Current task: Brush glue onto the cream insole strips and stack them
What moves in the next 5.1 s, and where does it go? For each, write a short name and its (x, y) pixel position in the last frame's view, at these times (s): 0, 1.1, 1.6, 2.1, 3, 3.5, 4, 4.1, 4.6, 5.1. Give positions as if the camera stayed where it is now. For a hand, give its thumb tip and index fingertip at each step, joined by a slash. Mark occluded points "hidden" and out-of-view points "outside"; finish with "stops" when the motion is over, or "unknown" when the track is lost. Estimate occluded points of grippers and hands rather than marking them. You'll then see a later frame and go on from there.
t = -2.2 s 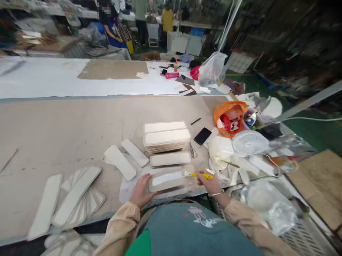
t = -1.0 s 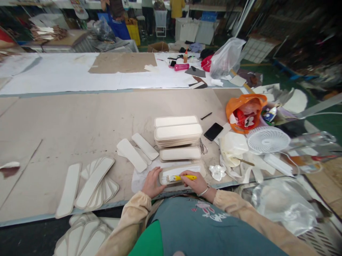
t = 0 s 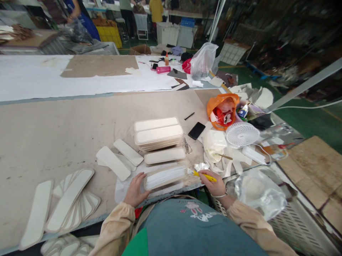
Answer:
yellow-handled glue brush: (202, 175) (210, 170) (211, 173) (214, 170) (212, 166) (205, 176) (193, 168) (193, 168) (193, 166) (192, 165)
cream insole strip: (114, 164) (114, 164) (112, 164) (104, 161) (172, 177) (175, 184) (166, 177) stops
left hand: (148, 190)/(146, 175) (126, 177)/(122, 170) (125, 178)/(122, 171) (105, 175)/(108, 173) (153, 192)/(150, 187) (152, 196)/(150, 202) (145, 184)/(145, 191) (145, 184)/(144, 190) (146, 184)/(144, 189) (147, 182)/(143, 181)
right hand: (201, 175)/(198, 175) (215, 169)/(212, 168) (215, 171)/(212, 170) (218, 171)/(214, 167) (211, 173)/(210, 170) (198, 177)/(202, 176) (186, 169)/(190, 170) stops

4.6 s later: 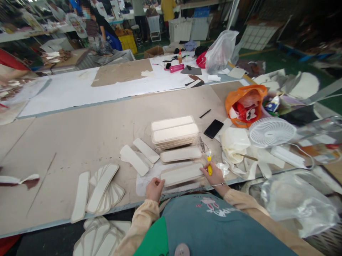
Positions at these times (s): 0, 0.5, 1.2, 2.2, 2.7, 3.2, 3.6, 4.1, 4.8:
yellow-handled glue brush: (209, 166) (208, 164) (208, 164) (221, 161) (212, 162) (228, 158) (223, 150) (221, 159) (252, 124)
cream insole strip: (182, 174) (181, 174) (182, 174) (188, 175) (184, 175) (191, 175) (192, 171) (197, 175) (217, 173)
beige rounded backing panel: (182, 175) (182, 175) (181, 175) (185, 176) (182, 175) (187, 175) (189, 170) (194, 173) (209, 169)
left hand: (163, 180)/(161, 184) (163, 178)/(160, 177) (163, 179)/(159, 178) (172, 175)/(171, 173) (168, 175)/(165, 173) (172, 179)/(169, 173) (172, 177)/(171, 169) (169, 176)/(167, 173) (208, 178)/(209, 177)
right hand: (202, 167)/(206, 168) (202, 169)/(206, 167) (202, 169)/(206, 167) (211, 166)/(218, 163) (205, 165)/(210, 165) (216, 162)/(224, 161) (214, 156)/(222, 153) (210, 164)/(219, 161) (241, 134)/(249, 127)

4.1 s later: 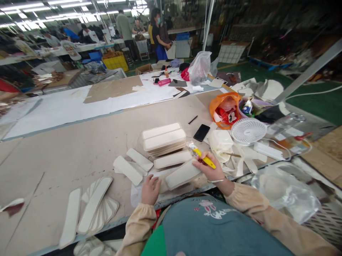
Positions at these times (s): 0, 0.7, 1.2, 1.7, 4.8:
yellow-handled glue brush: (203, 157) (219, 124) (220, 126) (221, 126) hidden
cream insole strip: (183, 174) (205, 170) (219, 167) (222, 167) (54, 219)
beige rounded backing panel: (183, 174) (200, 169) (210, 166) (215, 166) (56, 219)
left hand: (161, 181)/(160, 178) (192, 175)/(194, 175) (205, 171)/(204, 172) (205, 168)/(208, 167) (58, 215)/(54, 221)
right hand: (194, 163)/(202, 159) (210, 133)/(218, 127) stops

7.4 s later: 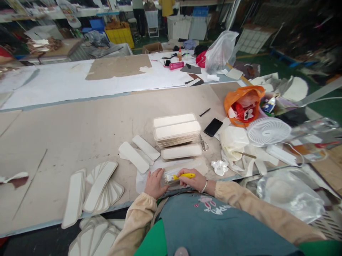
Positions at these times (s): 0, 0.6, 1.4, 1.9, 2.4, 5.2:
yellow-handled glue brush: (181, 176) (197, 174) (215, 168) (217, 166) (215, 168) (244, 168)
cream insole strip: (134, 157) (134, 157) (134, 157) (134, 157) (134, 157) (189, 177)
left hand: (167, 185)/(165, 170) (167, 184)/(165, 170) (166, 183)/(165, 170) (166, 183)/(164, 170) (166, 184)/(164, 170) (183, 182)/(176, 180)
right hand: (179, 179)/(178, 178) (197, 176)/(194, 175) (214, 169)/(210, 168) (215, 166)/(211, 166) (213, 169)/(210, 168) (241, 170)/(242, 169)

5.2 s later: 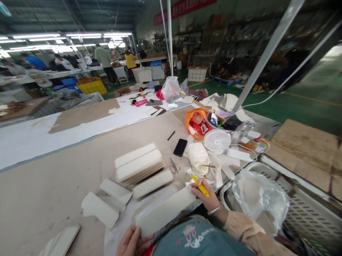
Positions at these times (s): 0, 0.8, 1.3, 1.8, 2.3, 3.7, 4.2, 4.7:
yellow-handled glue brush: (199, 185) (177, 183) (176, 184) (179, 185) (177, 184) (193, 181) (201, 176) (211, 176)
cream insole strip: (165, 212) (156, 206) (155, 206) (154, 208) (154, 208) (160, 194) (167, 196) (183, 199)
beige rounded backing panel: (158, 203) (158, 203) (158, 203) (158, 203) (158, 203) (160, 196) (167, 197) (183, 199)
left hand: (142, 225)/(141, 224) (135, 225)/(135, 231) (135, 223)/(135, 227) (136, 220)/(134, 219) (137, 219)/(133, 219) (137, 191)/(138, 185) (141, 202)/(139, 193) (146, 209)/(155, 200)
right hand: (195, 189)/(200, 187) (170, 187)/(175, 185) (169, 189)/(175, 186) (174, 192)/(177, 187) (174, 192)/(176, 187) (187, 185)/(192, 182) (194, 184)/(200, 180) (204, 181)/(211, 176)

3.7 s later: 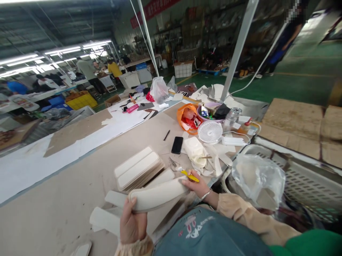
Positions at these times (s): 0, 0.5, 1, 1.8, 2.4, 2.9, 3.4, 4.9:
yellow-handled glue brush: (189, 176) (195, 170) (203, 167) (208, 167) (202, 169) (184, 171) (170, 166) (151, 214)
cream insole strip: (159, 195) (168, 196) (182, 196) (190, 206) (182, 200) (163, 197) (150, 186) (148, 188)
beige rounded backing panel: (159, 196) (167, 196) (181, 195) (188, 206) (182, 200) (164, 198) (151, 186) (148, 189)
left hand: (136, 197)/(136, 191) (141, 206)/(139, 198) (147, 212)/(155, 201) (169, 225)/(160, 210) (165, 223)/(162, 212) (147, 211)/(148, 208) unknown
right hand: (183, 181)/(189, 177) (189, 179)/(195, 173) (198, 174)/(204, 168) (204, 173)/(209, 169) (197, 174)/(202, 170) (178, 176)/(183, 173) (166, 171)/(170, 167) (149, 218)/(151, 221)

